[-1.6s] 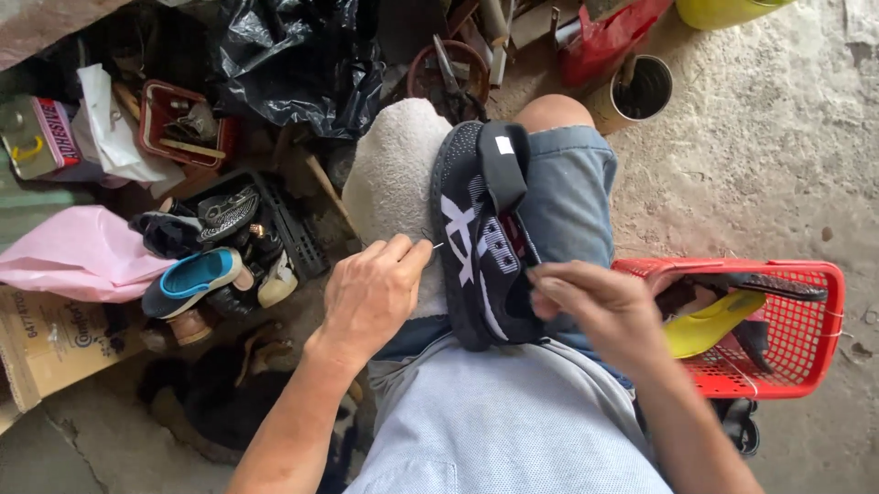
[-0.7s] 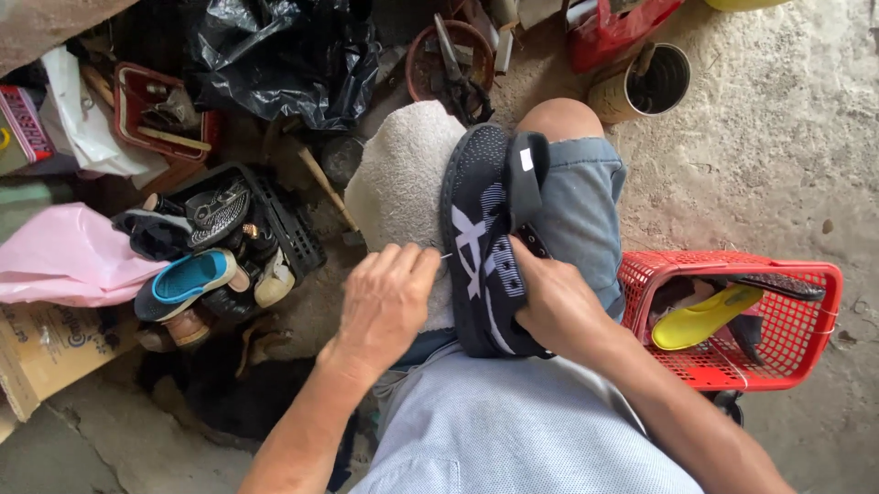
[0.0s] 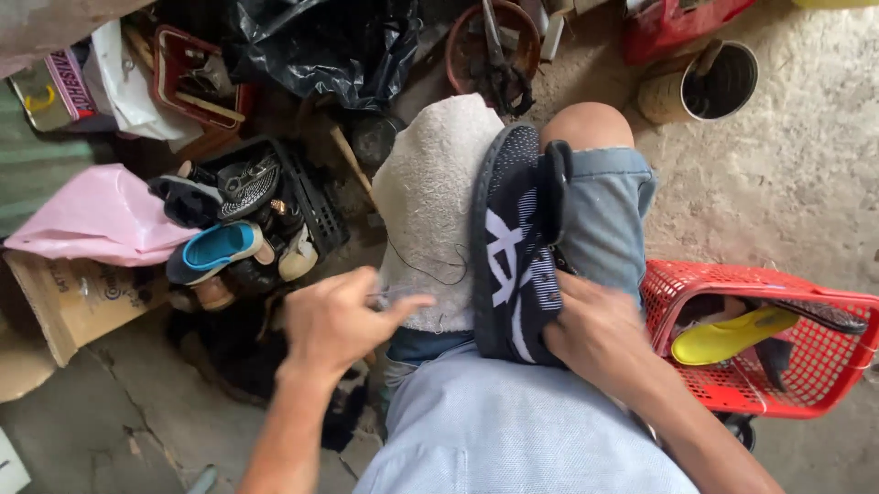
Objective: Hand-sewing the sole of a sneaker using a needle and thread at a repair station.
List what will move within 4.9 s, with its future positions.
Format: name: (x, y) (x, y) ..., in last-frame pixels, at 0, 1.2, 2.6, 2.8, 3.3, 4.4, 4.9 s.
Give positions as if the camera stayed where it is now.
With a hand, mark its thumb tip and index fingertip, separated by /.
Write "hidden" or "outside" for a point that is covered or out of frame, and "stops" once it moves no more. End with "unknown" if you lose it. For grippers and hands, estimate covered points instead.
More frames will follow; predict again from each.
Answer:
sewing awl needle: (378, 296) (373, 331) (472, 285) (459, 285) (427, 311) hidden (458, 317)
thin black thread: (429, 273) (428, 278) hidden hidden (453, 285) hidden (414, 262)
left hand: (425, 304)/(361, 309) (415, 319)/(399, 348) (466, 262)/(464, 234) (458, 277)/(463, 273) (437, 293)/(426, 311) (88, 331)/(103, 342) (454, 290)/(460, 276)
right hand: (562, 321)/(548, 300) (501, 303)/(530, 303) (652, 353)/(631, 354) (666, 345)/(642, 336) (558, 316)/(564, 321) (647, 358)/(660, 377) (578, 317)/(564, 300)

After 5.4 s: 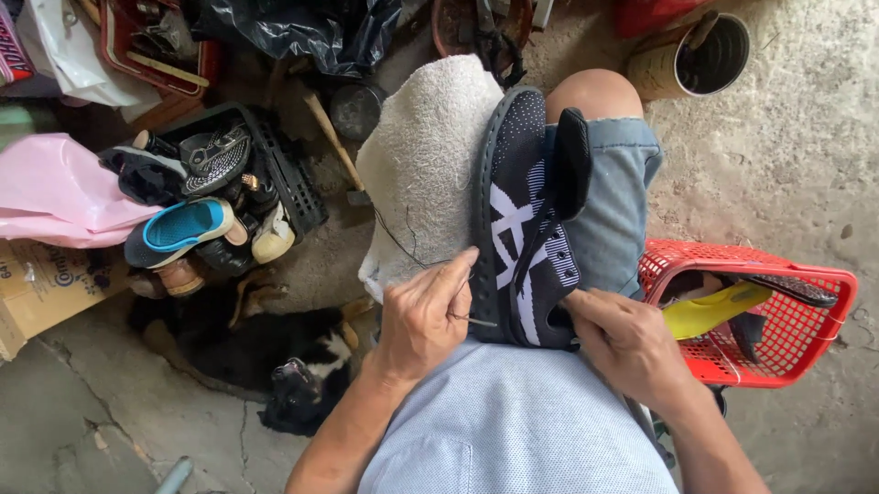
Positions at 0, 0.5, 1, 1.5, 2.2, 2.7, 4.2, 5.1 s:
black sneaker with white stripes: (526, 222) (533, 217) (524, 235) (615, 309) (658, 304) (701, 280) (674, 226) (687, 228)
sewing awl needle: (470, 320) (489, 327) (382, 296) (288, 268) (333, 237) (361, 217) (565, 248) (576, 235)
thin black thread: (405, 250) (418, 256) (439, 246) (457, 238) hidden hidden (533, 222) hidden
left hand: (468, 278)/(472, 249) (473, 272)/(486, 249) (333, 278)/(333, 261) (311, 250)/(318, 232) (425, 299)/(433, 285) (361, 252)/(352, 221) (531, 273)/(571, 247) (557, 242)/(577, 234)
right hand: (577, 312)/(568, 308) (604, 340)/(574, 311) (521, 303)/(529, 315) (585, 359)/(573, 357) (615, 347)/(623, 368) (628, 323)/(671, 353) (603, 281)/(610, 301) (613, 296)/(613, 294)

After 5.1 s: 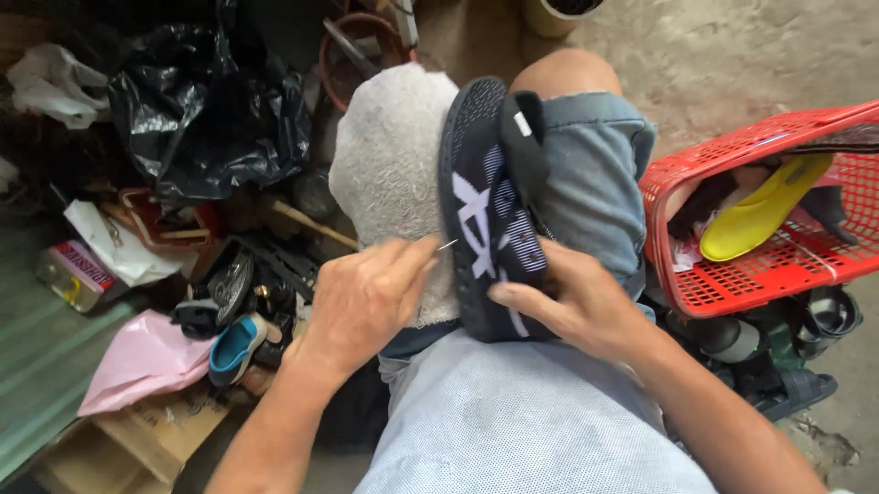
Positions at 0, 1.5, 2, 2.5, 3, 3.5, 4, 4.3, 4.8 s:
black sneaker with white stripes: (494, 214) (477, 187) (503, 217) (492, 247) (501, 236) (494, 231) (499, 233) stops
sewing awl needle: (444, 247) hidden hidden hidden (364, 282) (415, 328) (431, 321) (440, 316) (457, 308)
thin black thread: hidden hidden hidden hidden (410, 243) (391, 247) (393, 251) (404, 245) (399, 243)
right hand: (499, 289)/(507, 285) (466, 239)/(458, 226) (508, 267)/(502, 251) (530, 276)/(517, 262) (630, 315)/(616, 282) (485, 290)/(524, 315) (512, 304)/(548, 313) (591, 306)/(630, 328) (650, 311)/(688, 329)

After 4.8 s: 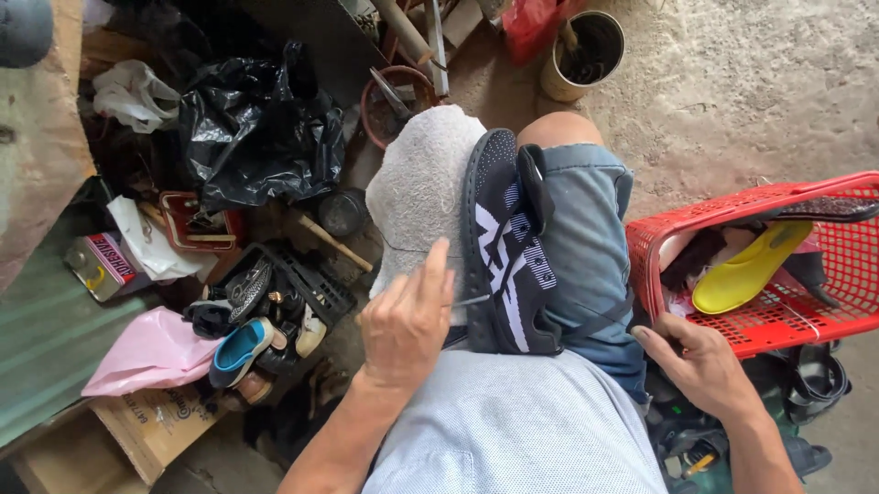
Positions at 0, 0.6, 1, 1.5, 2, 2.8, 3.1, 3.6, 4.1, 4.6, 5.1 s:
black sneaker with white stripes: (508, 244) (509, 242) (509, 243) (509, 243) (515, 236) (514, 229) (510, 240) (500, 245) (502, 239) (513, 240) (523, 235)
sewing awl needle: (466, 302) (462, 310) (460, 315) (457, 321) (482, 345) (412, 291) (462, 314) (445, 358) (302, 134) (417, 237) (466, 281)
thin black thread: (416, 251) (408, 255) (403, 257) (396, 260) (414, 274) (404, 259) (434, 269) stops
left hand: (452, 270)/(444, 239) (239, 344)/(240, 320) (162, 357)/(151, 347) (455, 297)/(465, 274) (458, 296)/(479, 275) (419, 295)/(416, 268) (496, 311)/(466, 293) (488, 357)/(489, 336) (361, 68)/outside (408, 309)/(411, 267) (430, 318)/(456, 287)
right hand: (640, 336)/(675, 355) (549, 305)/(551, 300) (608, 311)/(646, 341) (582, 286)/(563, 281) (557, 321)/(556, 325) (495, 321)/(530, 263) (541, 280)/(513, 283) (546, 279)/(514, 259) (516, 288)/(500, 273) (506, 285)/(497, 280) (508, 285)/(505, 289)

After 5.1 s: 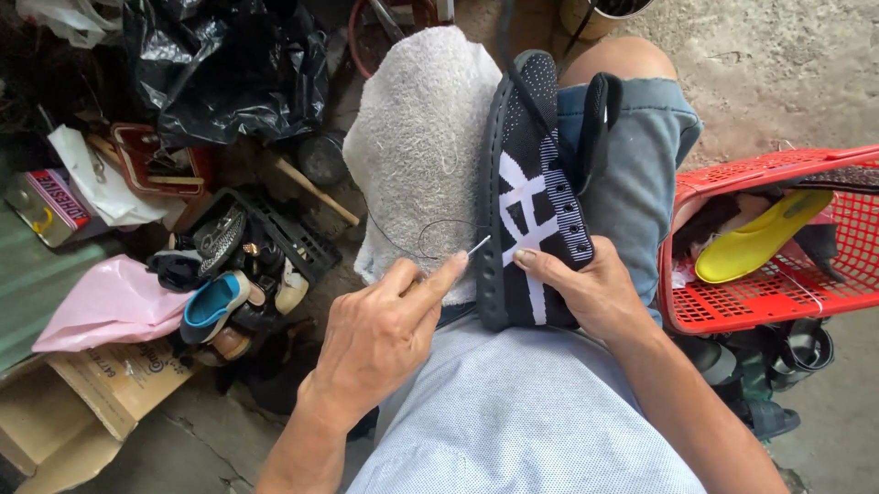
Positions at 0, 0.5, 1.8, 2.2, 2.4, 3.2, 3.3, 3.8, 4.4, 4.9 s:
black sneaker with white stripes: (533, 196) (529, 196) (494, 203) (494, 203) (494, 203) (492, 212) (486, 208) (508, 213) (525, 208) (524, 211)
sewing awl needle: (472, 250) (469, 243) (466, 227) (458, 255) (462, 258) (464, 248) (464, 244) (462, 240) (397, 261) (418, 276)
thin black thread: (437, 239) (437, 239) hidden hidden hidden hidden hidden hidden (431, 220) (429, 222)
left hand: (428, 290)/(461, 256) (435, 283)/(463, 245) (426, 234)/(455, 223) (441, 261)/(445, 264) (448, 262)/(450, 263) (458, 252)/(448, 259) (459, 251)/(449, 255) (475, 255)/(424, 250) (435, 267)/(393, 284) (445, 273)/(444, 244)
right hand: (519, 255)/(514, 259) (510, 261)/(517, 266) (738, 244)/(743, 229) (607, 317)/(603, 312) (602, 297)/(599, 279) (529, 274)/(512, 265) (526, 272)/(510, 259) (548, 276)/(534, 225) (679, 297)/(669, 266) (573, 282)/(558, 261)

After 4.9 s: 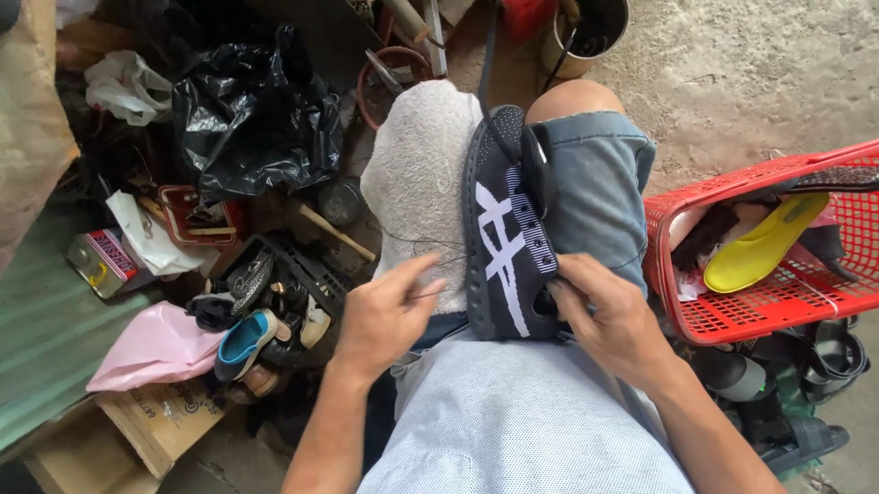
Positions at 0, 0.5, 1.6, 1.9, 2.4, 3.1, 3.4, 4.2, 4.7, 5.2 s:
sewing awl needle: (419, 292) (471, 357) hidden hidden (445, 312) (490, 335) (495, 334) (415, 293) (467, 267) (465, 262)
thin black thread: (426, 244) (417, 242) (436, 283) (431, 278) (426, 284) (417, 296) (416, 295) (426, 268) (432, 252) (432, 252)
left hand: (442, 288)/(440, 262) (478, 318)/(452, 356) (245, 365)/(251, 374) (279, 334)/(270, 330) (452, 287)/(457, 280) (479, 296)/(496, 277) (482, 291)/(497, 271) (421, 301)/(424, 281) (434, 302)/(454, 272) (432, 302)/(454, 266)
right hand: (558, 287)/(543, 269) (542, 286)/(568, 311) (609, 276)/(643, 304) (608, 273)/(642, 301) (657, 269)/(684, 308) (575, 267)/(566, 263) (560, 303)/(580, 320) (496, 295)/(503, 284) (499, 281)/(501, 278) (497, 277)/(502, 279)

